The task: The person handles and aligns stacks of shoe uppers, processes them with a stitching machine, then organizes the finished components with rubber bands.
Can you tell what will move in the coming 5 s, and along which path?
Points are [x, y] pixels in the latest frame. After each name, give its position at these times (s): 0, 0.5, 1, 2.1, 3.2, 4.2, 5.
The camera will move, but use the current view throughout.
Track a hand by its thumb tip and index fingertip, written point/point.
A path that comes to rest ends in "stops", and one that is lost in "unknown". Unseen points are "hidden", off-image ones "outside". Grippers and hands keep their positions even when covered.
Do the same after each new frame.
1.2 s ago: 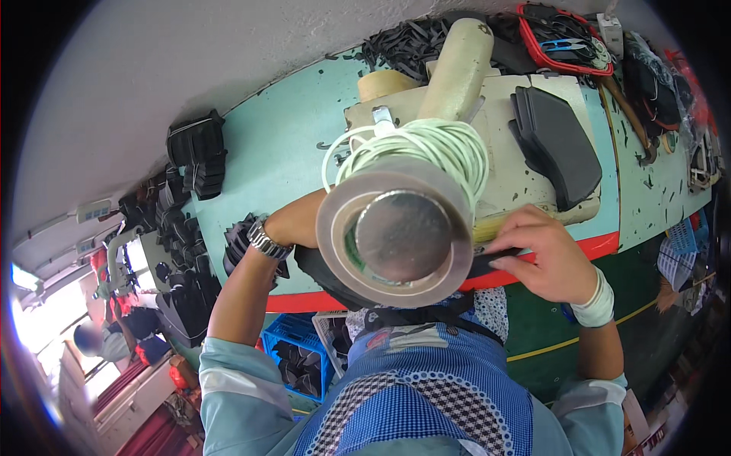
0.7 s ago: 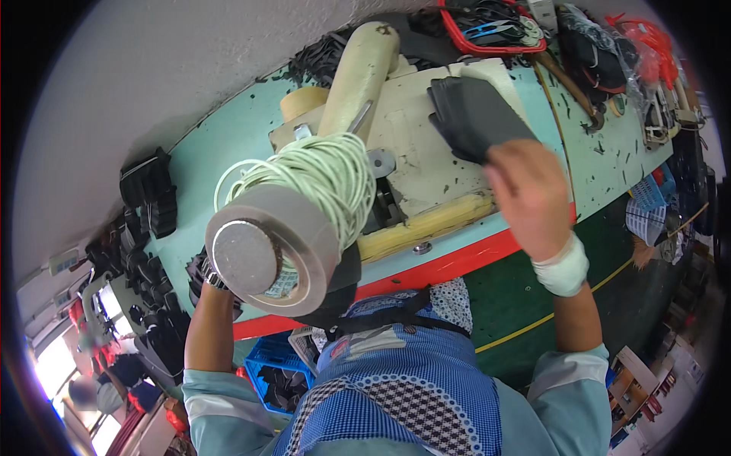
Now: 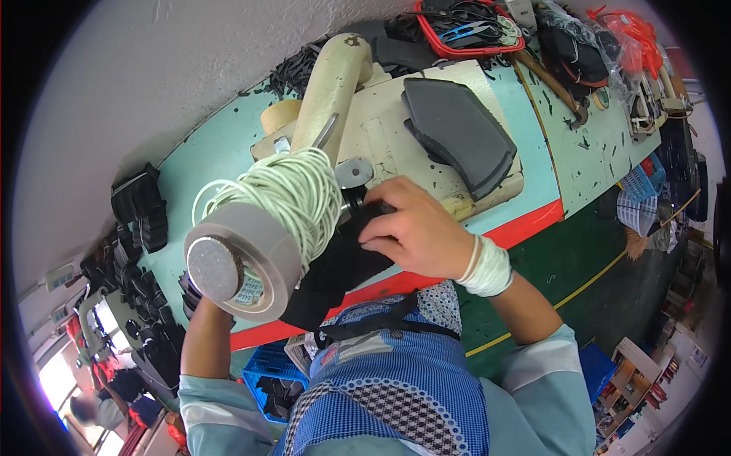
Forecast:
stack of flat dark grey shoe uppers: [459, 132] [459, 132] [459, 132] [468, 111] [442, 114] hidden hidden
left hand: [289, 260]/[289, 255] [292, 254]/[290, 256] [278, 253]/[276, 260] [392, 331]/[393, 325] [447, 150]/[398, 92] [275, 331]/[263, 328] [216, 312]/[210, 299]
right hand: [377, 241]/[374, 233] [379, 229]/[380, 211] [387, 217]/[383, 191] [467, 105]/[484, 89] [479, 108]/[446, 71] [443, 272]/[439, 250] [215, 306]/[215, 282]

